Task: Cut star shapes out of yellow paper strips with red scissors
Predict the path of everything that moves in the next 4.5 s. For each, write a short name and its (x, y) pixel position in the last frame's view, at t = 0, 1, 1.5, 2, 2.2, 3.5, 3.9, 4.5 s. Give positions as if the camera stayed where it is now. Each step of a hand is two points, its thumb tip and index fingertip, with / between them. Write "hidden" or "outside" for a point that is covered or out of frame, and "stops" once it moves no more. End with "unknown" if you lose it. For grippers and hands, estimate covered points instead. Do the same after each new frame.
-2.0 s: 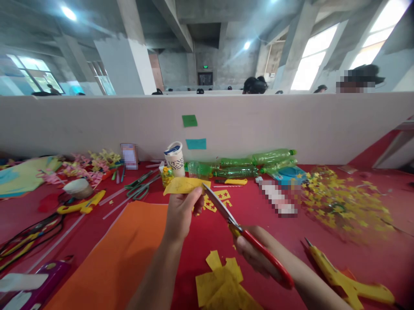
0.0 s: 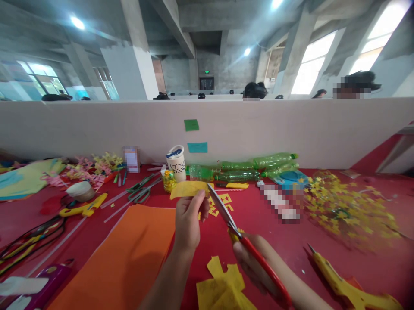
yellow paper strip: (190, 189) (198, 182) (196, 184) (200, 189) (201, 192) (200, 187) (201, 185) (201, 183)
left hand: (203, 192)/(206, 205) (201, 191)/(200, 201) (199, 193)/(198, 202) (198, 194)/(196, 205) (198, 195)/(196, 205) (201, 194)/(200, 203) (204, 191)/(203, 199) (206, 190)/(205, 197)
right hand: (229, 241)/(245, 269) (233, 240)/(247, 260) (234, 242)/(253, 258) (238, 250)/(262, 261) (238, 251)/(260, 262) (242, 242)/(258, 257) (243, 238)/(257, 261) (234, 236)/(244, 258)

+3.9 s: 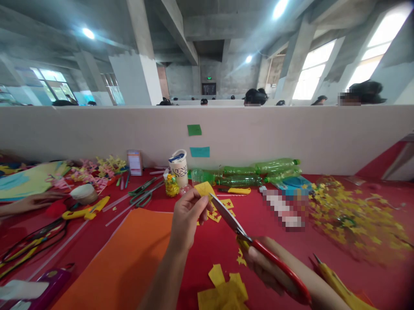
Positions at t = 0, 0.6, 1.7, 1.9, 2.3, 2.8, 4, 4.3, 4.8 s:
yellow paper strip: (204, 190) (204, 188) (204, 189) (204, 188) (206, 189) (207, 191) (213, 195) (212, 196) (210, 199)
left hand: (207, 196)/(206, 205) (209, 195)/(208, 202) (207, 195)/(208, 202) (208, 195)/(208, 201) (209, 196)/(209, 202) (201, 195)/(200, 203) (202, 199)/(204, 211) (202, 200)/(203, 212) (202, 202)/(200, 214)
right hand: (246, 245)/(261, 270) (237, 243)/(248, 267) (230, 247)/(251, 265) (233, 244)/(251, 267) (234, 241)/(251, 268) (235, 249)/(256, 269) (239, 254)/(254, 273) (239, 253)/(255, 273) (237, 253)/(256, 270)

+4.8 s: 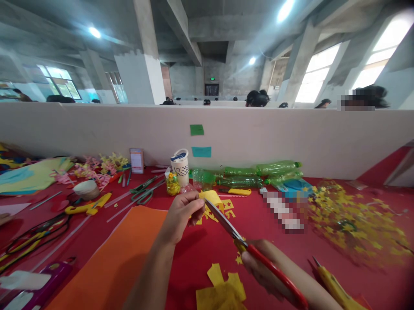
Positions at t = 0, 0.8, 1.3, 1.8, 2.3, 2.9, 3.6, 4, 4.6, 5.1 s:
red-handled scissors: (246, 245) (247, 245) (247, 245) (246, 243) (242, 242) (242, 243) (242, 242) (243, 246) (278, 222) (252, 239)
yellow paper strip: (212, 198) (211, 198) (210, 198) (212, 196) (211, 194) (212, 194) (213, 196) (207, 213) (221, 230) (235, 290)
left hand: (203, 200)/(201, 212) (203, 200)/(201, 213) (201, 198)/(199, 212) (207, 199)/(206, 212) (207, 197)/(206, 210) (207, 199)/(206, 212) (204, 196)/(206, 202) (202, 196)/(204, 204) (219, 207)/(219, 216) (217, 228)/(216, 236)
right hand: (237, 252)/(255, 270) (236, 252)/(255, 267) (238, 252)/(257, 266) (242, 249)/(255, 270) (236, 244)/(247, 272) (237, 245)/(252, 273) (230, 246)/(250, 268) (241, 254)/(248, 280) (249, 228)/(255, 233) (233, 258)/(242, 257)

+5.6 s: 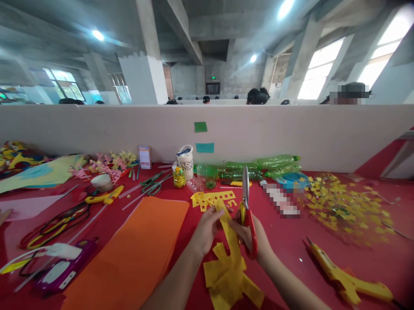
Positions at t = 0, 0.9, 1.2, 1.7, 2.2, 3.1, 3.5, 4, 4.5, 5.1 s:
red-handled scissors: (247, 214) (238, 234) (237, 234) (247, 220) (254, 217) (246, 223) (246, 223) (247, 220) (242, 235) (242, 236)
yellow paper strip: (230, 233) (205, 227) (205, 228) (221, 245) (218, 236) stops
small yellow paper star: hidden hidden hidden hidden hidden (236, 233) (236, 234) (219, 202) (216, 205) (214, 205)
left hand: (222, 208)/(227, 209) (209, 206)/(210, 212) (210, 207)/(211, 216) (234, 229)/(231, 239) (213, 214)/(211, 208) (237, 237)/(235, 240) (236, 236)/(234, 241) (220, 203)/(222, 209) (215, 207)/(216, 214) (215, 208)/(215, 215)
right hand: (228, 220)/(237, 222) (232, 242)/(246, 252) (231, 242)/(245, 253) (235, 226)/(247, 248) (240, 222)/(252, 239) (238, 234)/(244, 239) (237, 232)/(243, 238) (239, 227)/(251, 236) (236, 243)/(251, 252) (236, 243)/(250, 252)

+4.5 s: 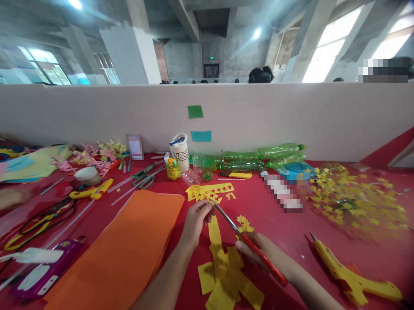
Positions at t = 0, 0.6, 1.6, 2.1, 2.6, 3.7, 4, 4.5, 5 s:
right hand: (235, 245)/(252, 254) (234, 246)/(251, 255) (233, 244)/(250, 254) (232, 242)/(251, 254) (233, 242)/(249, 253) (233, 244)/(250, 256) (231, 246)/(247, 255) (230, 244)/(245, 257) (228, 243)/(240, 256)

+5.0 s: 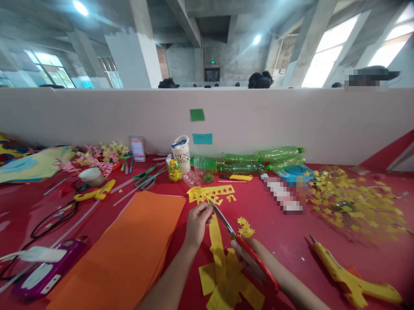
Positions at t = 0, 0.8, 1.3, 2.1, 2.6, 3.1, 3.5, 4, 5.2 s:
red-handled scissors: (237, 239) (259, 217) (267, 213) (263, 216) (259, 217) (256, 218) (252, 220) (253, 220) (241, 239)
yellow paper strip: (216, 239) (216, 239) (216, 239) (216, 239) (214, 240) (202, 248) (209, 243) (226, 252) (203, 230)
small yellow paper star: (212, 204) (228, 214) (243, 223) hidden hidden hidden hidden hidden hidden
left hand: (213, 207)/(212, 217) (228, 217)/(227, 226) (242, 235)/(242, 235) (219, 233)/(211, 225) (216, 218)/(204, 212) (209, 219)/(206, 219) (223, 220)/(216, 218) (240, 230)/(243, 234) (212, 206)/(212, 214)
right hand: (228, 244)/(241, 257) (247, 220)/(258, 231) (255, 214)/(262, 224) (252, 217)/(260, 227) (247, 220)/(257, 230) (244, 223)/(257, 232) (241, 227)/(252, 237) (240, 225)/(247, 236) (234, 250)/(247, 259)

